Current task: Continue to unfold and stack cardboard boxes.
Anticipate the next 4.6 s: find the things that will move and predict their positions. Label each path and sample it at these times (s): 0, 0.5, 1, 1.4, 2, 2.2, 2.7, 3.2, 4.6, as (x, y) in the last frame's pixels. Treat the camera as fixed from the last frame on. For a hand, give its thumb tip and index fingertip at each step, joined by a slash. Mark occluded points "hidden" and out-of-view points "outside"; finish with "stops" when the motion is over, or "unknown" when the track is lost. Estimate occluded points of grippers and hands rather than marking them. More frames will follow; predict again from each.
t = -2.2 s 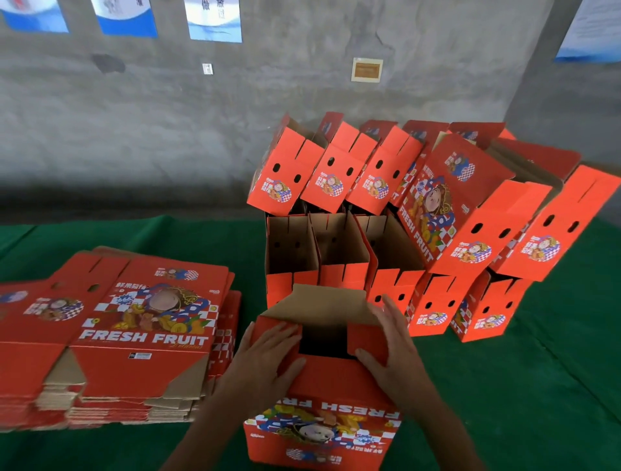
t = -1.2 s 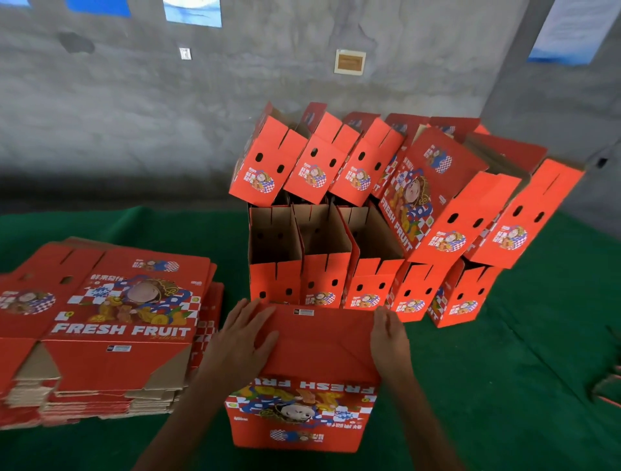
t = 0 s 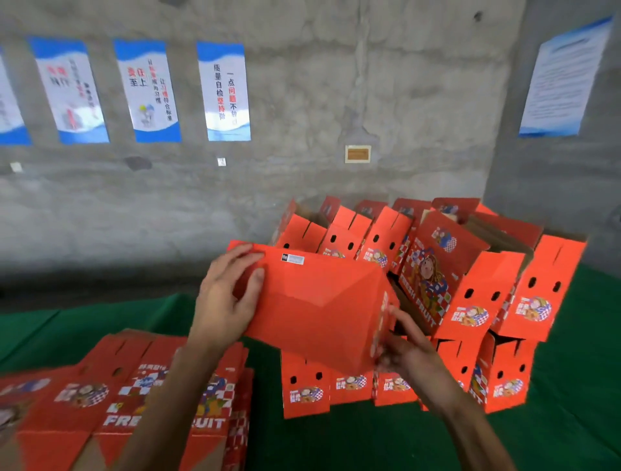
red fruit cardboard box: (315, 306) (394, 242) (405, 283) (409, 289) (412, 274) stops
red fruit cardboard box: (141, 393) (141, 393) (141, 393) (141, 393) (141, 393) (141, 393) (147, 401) (148, 397) (233, 353)
left hand: (259, 270)/(261, 257) (344, 286)/(329, 266) (399, 281)/(392, 271) (402, 293)/(391, 276) (272, 345)/(275, 331) (192, 385)/(193, 370) (84, 446)/(65, 431) outside/(43, 444) (106, 333)/(102, 308)
right hand: (383, 333)/(378, 307) (399, 309)/(393, 283) (413, 291)/(406, 272) (412, 303)/(410, 285) (295, 350)/(300, 330) (232, 392)/(244, 366) (193, 461)/(203, 430) (190, 451)/(213, 435) (348, 302)/(345, 297)

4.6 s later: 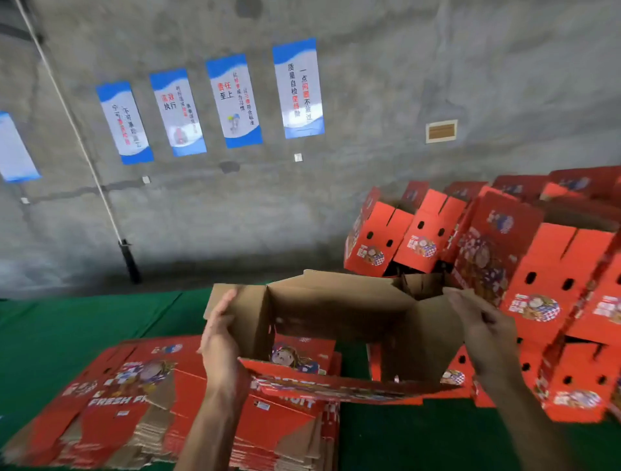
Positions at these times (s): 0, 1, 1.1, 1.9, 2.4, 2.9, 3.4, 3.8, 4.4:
red fruit cardboard box: (335, 335) (426, 434) (435, 444) (427, 440) (422, 447) (425, 459) (411, 450) (400, 450) (378, 315)

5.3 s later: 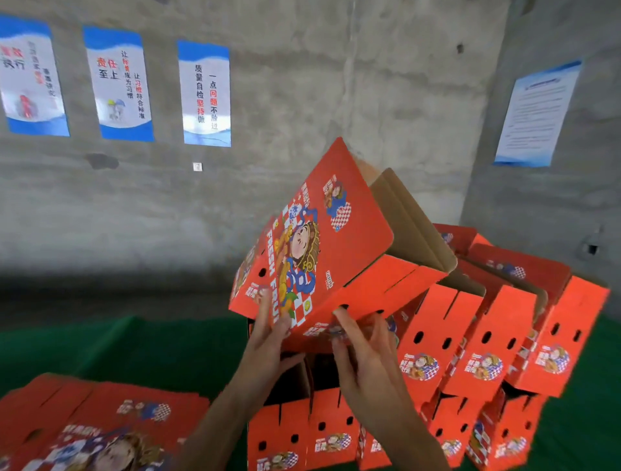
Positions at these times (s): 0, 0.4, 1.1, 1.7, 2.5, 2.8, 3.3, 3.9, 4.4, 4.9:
red fruit cardboard box: (335, 257) (353, 308) (352, 315) stops
red fruit cardboard box: (102, 437) (102, 437) (102, 437) outside (132, 452) (149, 454) outside outside outside outside
left hand: (291, 314)/(277, 285) (321, 335)/(327, 333) (170, 447)/(174, 418) outside outside outside unknown
right hand: (338, 340)/(336, 303) (347, 364)/(341, 334) (206, 445)/(223, 404) outside outside (271, 426)/(267, 420) unknown

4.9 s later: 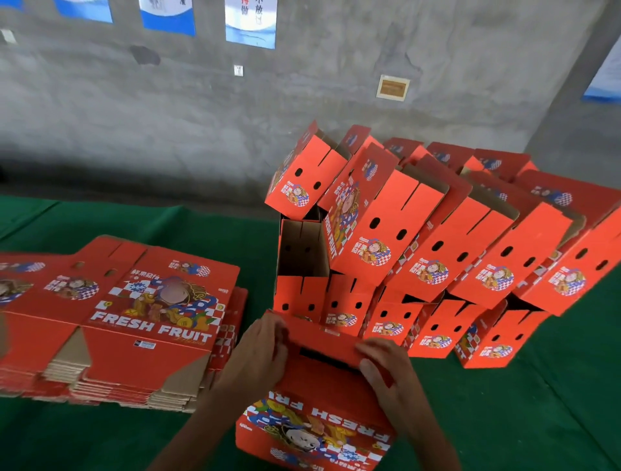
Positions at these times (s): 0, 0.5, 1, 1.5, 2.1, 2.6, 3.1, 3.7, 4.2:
red fruit cardboard box: (315, 393) (316, 392) (302, 379) (284, 317) (294, 161) (327, 202) (320, 211) stops
red fruit cardboard box: (150, 306) (150, 306) (150, 306) (150, 306) (150, 306) (150, 306) (150, 306) (152, 305) (171, 299)
left hand: (281, 339)/(286, 330) (299, 339)/(299, 320) (274, 329)/(277, 305) (243, 240)/(250, 238) (198, 180)/(199, 157) (288, 231)/(292, 220) (234, 260)/(239, 248) (82, 329)/(31, 315) (79, 374)/(56, 340)
right hand: (360, 360)/(358, 337) (341, 351)/(358, 330) (368, 401)/(360, 418) (341, 353)/(329, 346) (271, 234)/(279, 203) (303, 239)/(308, 216) (253, 260)/(263, 245) (167, 369)/(191, 334) (201, 339)/(224, 329)

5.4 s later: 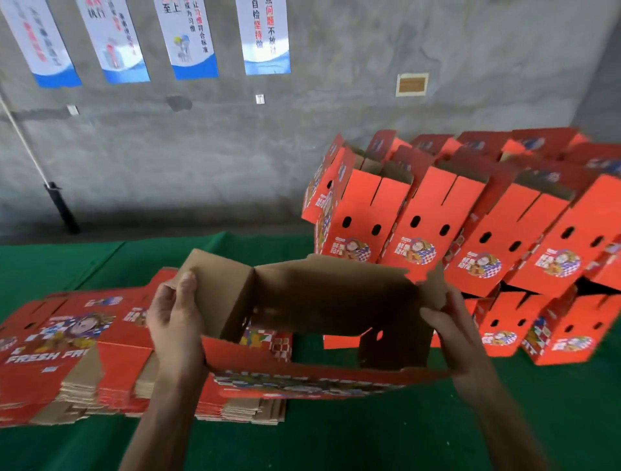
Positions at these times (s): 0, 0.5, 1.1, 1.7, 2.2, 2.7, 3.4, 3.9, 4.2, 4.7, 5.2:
red fruit cardboard box: (320, 325) (367, 338) (411, 350) (409, 355) (400, 375) (404, 377) (403, 390) (477, 366) outside outside outside

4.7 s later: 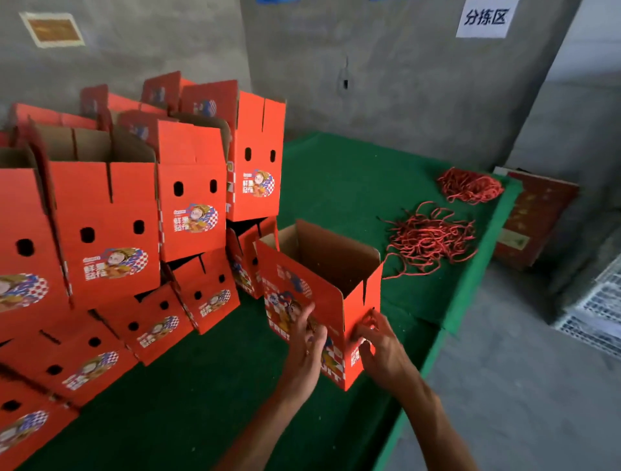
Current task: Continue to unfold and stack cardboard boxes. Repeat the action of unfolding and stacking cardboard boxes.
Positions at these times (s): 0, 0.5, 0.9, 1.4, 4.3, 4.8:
red fruit cardboard box: (320, 296) (309, 267) (281, 281) (110, 421) stops
left hand: (323, 327)/(316, 303) (321, 303)/(313, 301) (264, 327)/(258, 309) outside unknown
right hand: (372, 352)/(354, 343) (357, 328)/(343, 326) (317, 326)/(315, 325) outside unknown

